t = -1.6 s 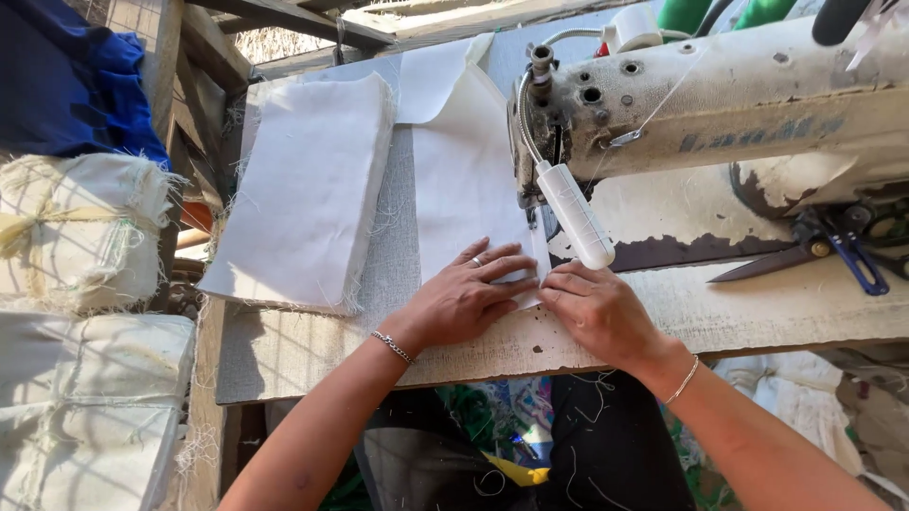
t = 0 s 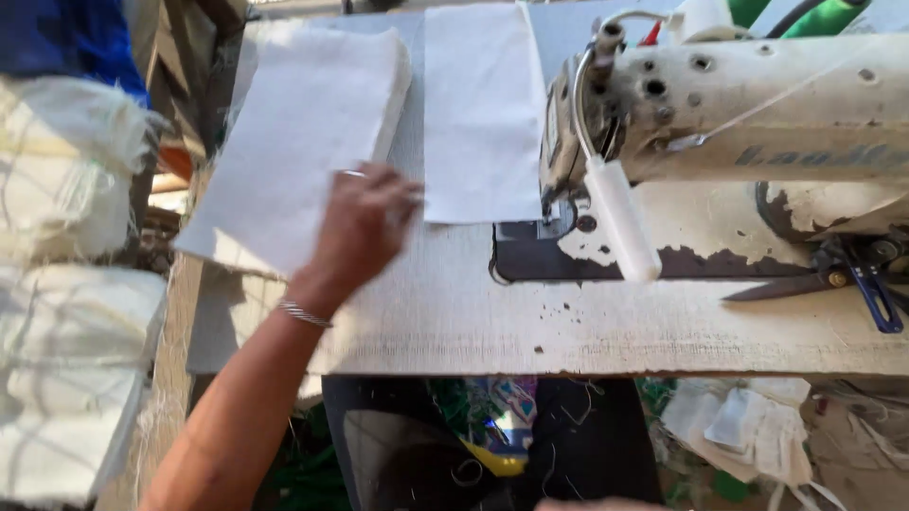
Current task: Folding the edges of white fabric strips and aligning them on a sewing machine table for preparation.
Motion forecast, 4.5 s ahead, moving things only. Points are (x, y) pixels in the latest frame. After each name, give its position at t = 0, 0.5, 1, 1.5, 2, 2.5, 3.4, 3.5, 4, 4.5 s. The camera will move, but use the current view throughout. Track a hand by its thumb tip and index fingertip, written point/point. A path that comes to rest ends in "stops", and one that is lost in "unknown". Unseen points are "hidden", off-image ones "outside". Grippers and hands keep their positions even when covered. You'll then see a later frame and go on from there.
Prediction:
white fabric strip: hidden (282, 147) (292, 141) (429, 279) (431, 288) (431, 283) (432, 280) (426, 288) (454, 348) (490, 328)
left hand: (418, 204)/(423, 188) (341, 207)/(315, 203) (305, 178)/(306, 195) (392, 387)/(393, 378) (380, 379)/(364, 365) (545, 343)/(550, 332) (498, 333)/(510, 325) (488, 337)/(494, 332) (521, 352)/(540, 323) (557, 319)/(560, 270)

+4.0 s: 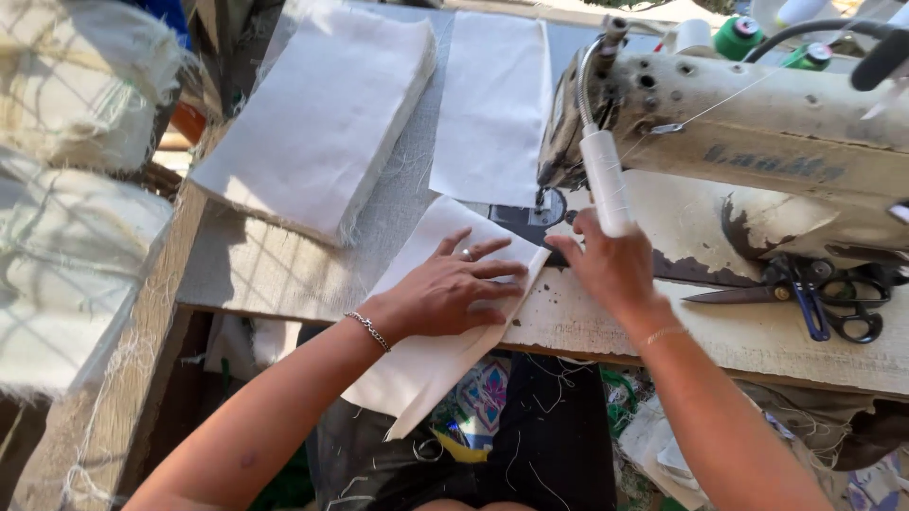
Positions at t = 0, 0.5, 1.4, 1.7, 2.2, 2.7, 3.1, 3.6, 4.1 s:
white fabric strip: (440, 312) (476, 300) (480, 277) (475, 286) (474, 296) (472, 311) stops
left hand: (503, 318)/(523, 295) (538, 296)/(547, 254) (535, 284)/(534, 262) (513, 409)/(494, 397) (506, 418)/(507, 414) (494, 430)/(501, 435) (497, 457)/(486, 457) (487, 463)/(456, 465) (489, 458)/(489, 468)
right hand: (546, 249)/(578, 244) (558, 258)/(541, 243) (541, 356)/(539, 360) (519, 388)/(516, 369) (507, 405)/(501, 400) (507, 428)/(503, 429) (504, 440)/(499, 442) (488, 443)/(481, 454) (489, 439)/(488, 453)

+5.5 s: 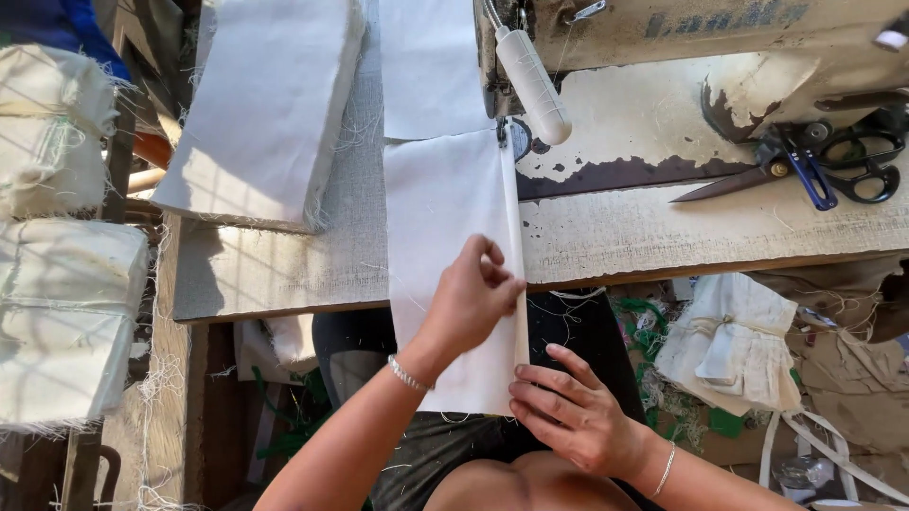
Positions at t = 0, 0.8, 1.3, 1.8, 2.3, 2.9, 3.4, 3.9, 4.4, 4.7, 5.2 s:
white fabric strip: (454, 273) (457, 271) (458, 267) (451, 271) (454, 281) (453, 271) (453, 275) (446, 226) (434, 157) (427, 108) (428, 102)
left hand: (523, 286)/(500, 275) (529, 400)/(495, 401) (530, 415)/(523, 422) (522, 408)/(497, 430) (485, 253)/(477, 202) (524, 250)/(527, 194) (492, 284)/(512, 254) (492, 250)/(507, 231) (491, 226)/(500, 214) (493, 199)/(500, 193) (477, 231)/(501, 210)
right hand: (523, 416)/(514, 412) (522, 380)/(523, 383) (520, 384)/(526, 397) (535, 407)/(518, 392) (540, 419)/(524, 410) (528, 413)/(520, 405) (536, 419)/(517, 403) (518, 356)/(507, 347) (504, 264)/(494, 254) (504, 219)/(495, 212) (507, 236)/(500, 213)

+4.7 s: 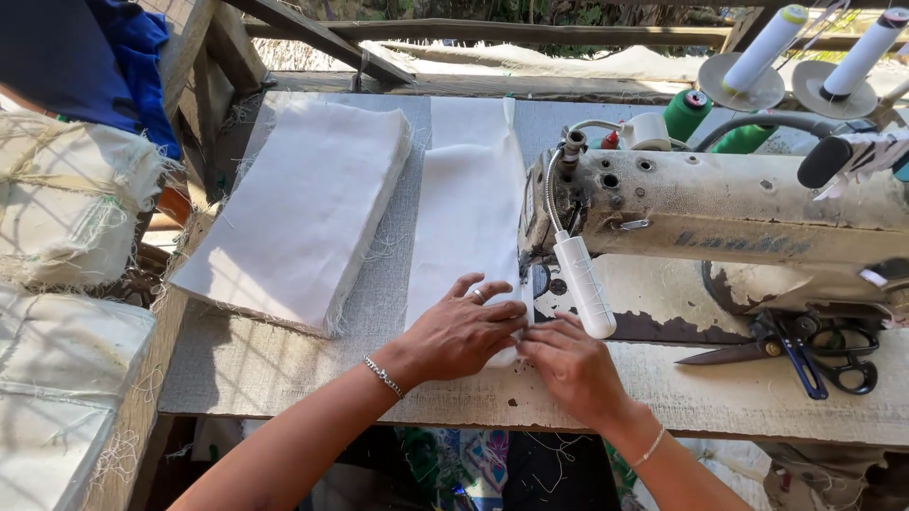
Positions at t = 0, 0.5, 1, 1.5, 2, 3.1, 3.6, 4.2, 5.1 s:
white fabric strip: (466, 244) (469, 239) (472, 207) (470, 188) stops
white fabric strip: hidden hidden hidden (298, 207) (290, 213) (428, 353) (433, 348) (435, 349) (397, 412)
left hand: (517, 340)/(523, 332) (498, 368)/(522, 349) (504, 325)/(523, 309) (434, 263)/(441, 253) (332, 260)/(324, 262) (358, 420)/(364, 420) (530, 406)/(532, 397) (523, 411)/(529, 407) (493, 421)/(496, 414)
right hand: (522, 355)/(514, 347) (524, 374)/(519, 350) (523, 338)/(523, 315) (534, 321)/(535, 300) (534, 321)/(537, 302) (554, 413)/(538, 394) (561, 403)/(557, 394) (571, 408)/(576, 404) (528, 363)/(572, 360)

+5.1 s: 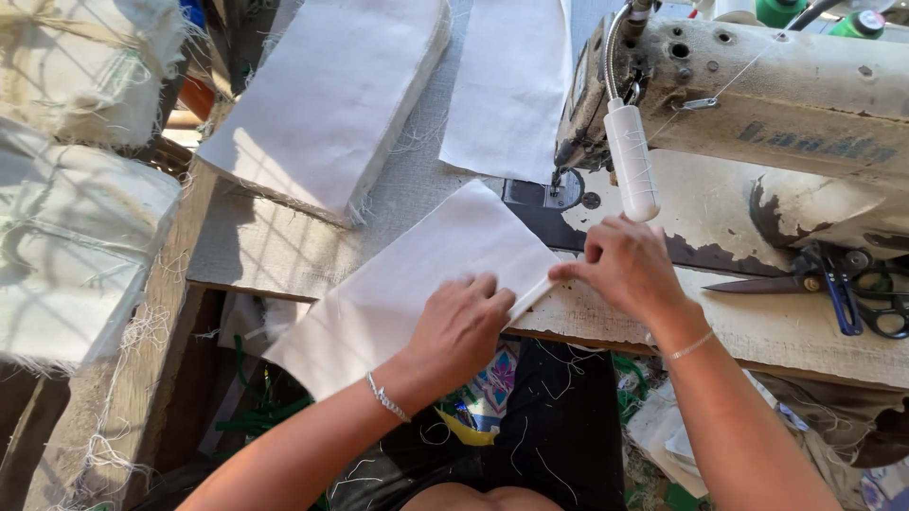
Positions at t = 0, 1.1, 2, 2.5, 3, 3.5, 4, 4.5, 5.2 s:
white fabric strip: (412, 291) (484, 271) (487, 264) (481, 285) (479, 293) (478, 293) stops
left hand: (504, 317)/(508, 311) (551, 259)/(558, 226) (524, 377)/(503, 371) (518, 396)/(500, 387) (508, 408)/(493, 404) (496, 414)/(494, 424) (492, 427)/(500, 437) (496, 444)/(499, 465) (499, 447)/(503, 455)
right hand: (546, 266)/(591, 270) (569, 226)/(554, 208) (536, 367)/(534, 355) (512, 379)/(509, 381) (510, 388)/(511, 403) (500, 406)/(492, 407) (496, 418)/(488, 415) (501, 428)/(492, 424) (491, 427)/(491, 442)

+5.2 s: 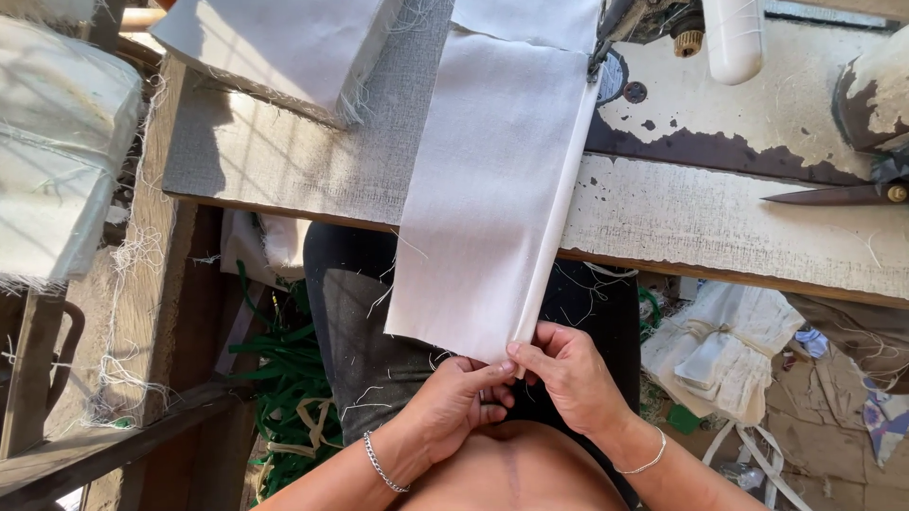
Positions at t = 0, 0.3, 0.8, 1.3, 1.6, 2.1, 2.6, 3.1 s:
white fabric strip: (491, 199) (490, 199) (497, 210) (497, 217) (501, 213) (511, 157) (531, 47) outside
left hand: (517, 366)/(520, 375) (515, 371)/(498, 397) (555, 252)/(539, 252) (567, 180)/(587, 133) (557, 233)/(583, 191) (562, 196)/(584, 178) (573, 175)/(590, 156) (569, 135)/(595, 113)
right hand: (509, 346)/(508, 361) (538, 346)/(534, 330) (550, 389)/(526, 369) (537, 381)/(531, 372) (540, 388)/(531, 369) (552, 311)/(542, 299) (567, 211)/(558, 196) (572, 138)/(576, 126)

